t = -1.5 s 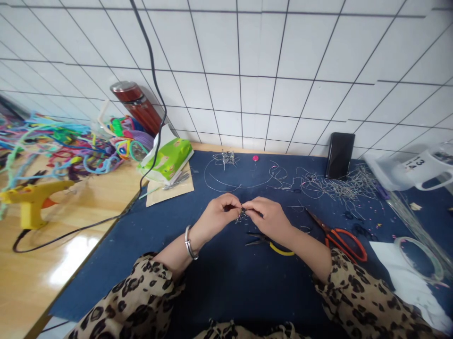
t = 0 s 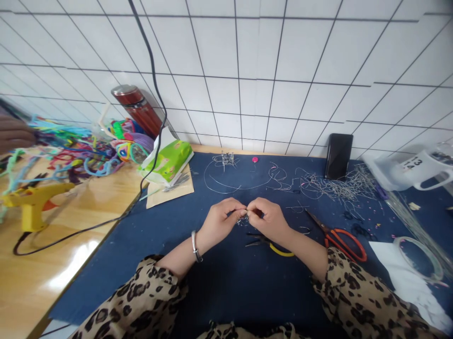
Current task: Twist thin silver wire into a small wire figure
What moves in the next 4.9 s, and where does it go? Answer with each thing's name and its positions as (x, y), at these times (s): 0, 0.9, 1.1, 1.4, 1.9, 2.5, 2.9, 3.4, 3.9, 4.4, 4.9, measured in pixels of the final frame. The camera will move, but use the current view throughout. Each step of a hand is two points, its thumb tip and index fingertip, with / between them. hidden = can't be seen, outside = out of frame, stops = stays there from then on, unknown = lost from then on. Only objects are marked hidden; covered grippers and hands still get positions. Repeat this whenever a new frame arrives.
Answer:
small silver wire figure: (243, 218) (239, 214) (240, 215) (240, 219) (236, 217) (236, 219) (237, 218) (236, 224) (240, 228) (239, 234) (244, 230)
left hand: (244, 211)/(247, 213) (238, 202)/(240, 207) (242, 209)/(243, 212) (244, 210)/(245, 210) (238, 205)/(237, 208) (239, 203)/(239, 198) (239, 204)/(235, 185) (244, 213)/(244, 193) (238, 217)/(242, 205) (242, 222)/(246, 207) (247, 214)/(240, 203)
right hand: (252, 212)/(250, 216) (253, 207)/(251, 211) (253, 208)/(251, 211) (252, 211)/(250, 215) (251, 210)/(251, 214) (249, 211)/(251, 215) (246, 217)/(248, 221) (250, 215)/(249, 217) (248, 213)/(243, 212) (249, 225)/(248, 227) (254, 215)/(252, 215)

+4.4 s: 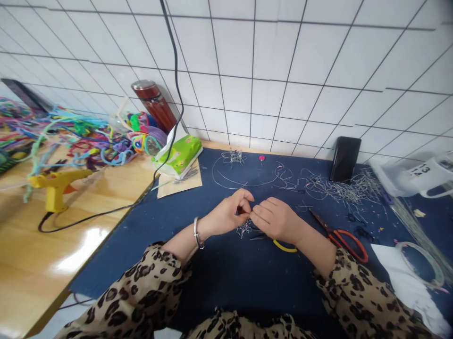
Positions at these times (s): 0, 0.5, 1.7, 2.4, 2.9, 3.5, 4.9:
small silver wire figure: (246, 227) (251, 223) (257, 216) stops
left hand: (249, 216)/(253, 202) (255, 208)/(249, 198) (255, 207)/(249, 199) (245, 201)/(230, 195) (251, 202)/(242, 196) (239, 193)/(227, 189) (241, 194)/(230, 191)
right hand: (256, 219)/(255, 221) (261, 210)/(259, 210) (255, 217)/(256, 215) (252, 215)/(251, 213) (252, 215)/(251, 207) (251, 213)/(249, 209) (253, 214)/(252, 212)

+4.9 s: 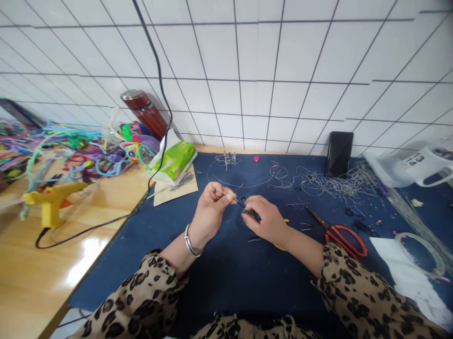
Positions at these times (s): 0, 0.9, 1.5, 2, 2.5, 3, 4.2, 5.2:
small silver wire figure: (250, 215) (241, 218) (244, 214) (242, 215) (246, 212) (248, 206) (245, 204) (244, 202)
left hand: (234, 196)/(223, 194) (239, 199)/(232, 198) (242, 201)/(241, 198) (239, 198)/(240, 202) (243, 210)/(243, 210) (245, 217)/(247, 215) (241, 208)/(240, 206) (238, 205)/(238, 205)
right hand: (248, 215)/(246, 213) (246, 217)/(247, 210) (249, 213)/(250, 207) (250, 215)/(248, 210) (255, 212)/(250, 197) (254, 210)/(251, 195) (254, 199)/(257, 195) (251, 206)/(252, 204)

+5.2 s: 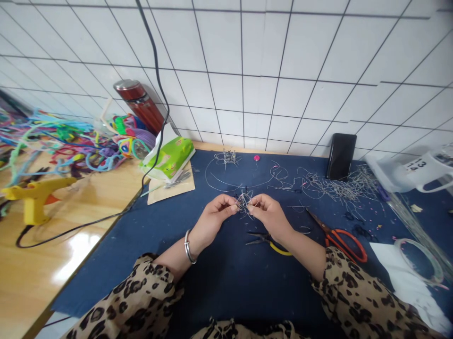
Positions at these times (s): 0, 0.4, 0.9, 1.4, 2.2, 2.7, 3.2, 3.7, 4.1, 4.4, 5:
left hand: (237, 207)/(237, 207) (237, 206)/(236, 207) (238, 207)/(238, 204) (241, 210)/(245, 211) (242, 211)/(244, 214) (238, 209)/(240, 213) (237, 211)/(239, 214) (240, 212)/(243, 216) (241, 211)/(240, 207) stops
right hand: (251, 208)/(252, 206) (251, 209)/(252, 199) (251, 209)/(252, 199) (247, 213)/(247, 202) (244, 218)/(243, 203) (248, 212)/(243, 203) (252, 214)/(245, 211) (248, 213)/(247, 215) (255, 206)/(251, 209) stops

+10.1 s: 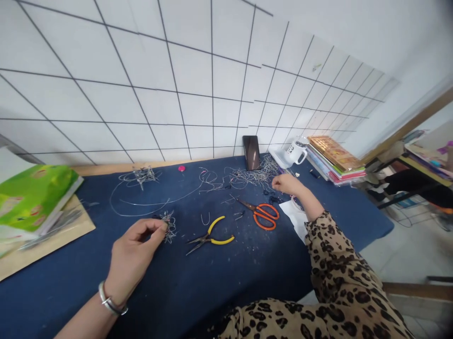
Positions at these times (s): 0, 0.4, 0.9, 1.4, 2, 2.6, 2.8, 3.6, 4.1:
small dark elastic band: (273, 199) (273, 199) (271, 199) (264, 201) (232, 192) (229, 192) (213, 205) (173, 219) (172, 225)
right hand: (275, 188)/(273, 188) (275, 195)/(276, 194) (272, 193)/(271, 194) (268, 194)/(264, 195) (234, 189)/(229, 186) (230, 188)/(228, 189) (215, 203)/(212, 203) (181, 216)/(173, 219) (181, 221)/(171, 225)

